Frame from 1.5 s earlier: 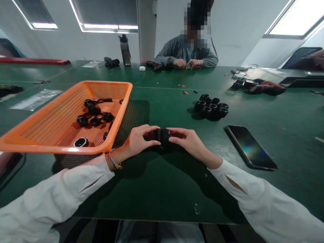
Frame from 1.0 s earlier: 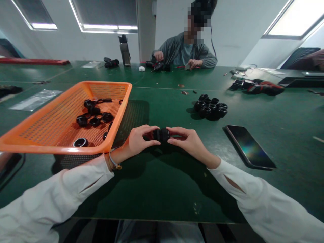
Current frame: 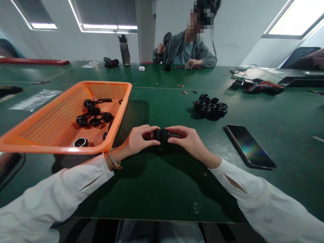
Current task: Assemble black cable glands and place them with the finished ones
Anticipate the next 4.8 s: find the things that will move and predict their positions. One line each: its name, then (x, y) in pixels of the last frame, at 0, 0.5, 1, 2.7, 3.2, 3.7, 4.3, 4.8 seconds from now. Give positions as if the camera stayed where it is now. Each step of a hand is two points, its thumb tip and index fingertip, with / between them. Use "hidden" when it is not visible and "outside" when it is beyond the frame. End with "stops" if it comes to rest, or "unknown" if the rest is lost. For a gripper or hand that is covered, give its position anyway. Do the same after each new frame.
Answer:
black cable gland body: (156, 135) (157, 136) (157, 135) (154, 137) (125, 133) (93, 130) stops
black cable gland cap nut: (165, 136) (165, 136) (165, 136) (171, 129) (168, 132) (166, 136) (168, 131) (166, 135)
black cable gland body: (89, 103) (89, 103) (89, 103) (89, 103) (89, 103) (86, 103) (153, 120) (157, 135)
left hand: (161, 143)/(160, 131) (161, 144)/(160, 131) (161, 143)/(161, 132) (159, 143)/(156, 137) unknown
right hand: (167, 142)/(165, 130) (167, 139)/(166, 130) (167, 143)/(166, 129) (171, 133)/(171, 123) (168, 137)/(167, 128) (166, 141)/(163, 132) (169, 135)/(167, 125) (167, 140)/(165, 129)

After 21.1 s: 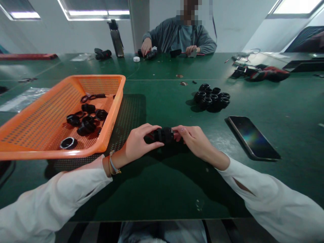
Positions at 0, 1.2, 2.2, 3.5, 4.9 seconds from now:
right hand: (175, 125)/(172, 140) (170, 141)/(164, 126) (169, 142)/(163, 125) (168, 139)/(163, 130) (169, 133)/(168, 135)

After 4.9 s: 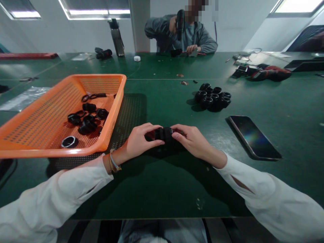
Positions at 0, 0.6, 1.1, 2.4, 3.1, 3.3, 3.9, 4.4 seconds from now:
left hand: (166, 142)/(164, 130) (164, 139)/(161, 130) (164, 140)/(161, 130) (164, 141)/(162, 131) (164, 139)/(163, 133) (163, 129)/(162, 135) (156, 120)/(154, 132) (156, 121)/(155, 130)
right hand: (169, 133)/(168, 135) (170, 138)/(165, 128) (169, 137)/(165, 129) (168, 138)/(164, 129) (166, 143)/(162, 127) (166, 141)/(161, 128) (164, 138)/(161, 130) (165, 131)/(161, 132)

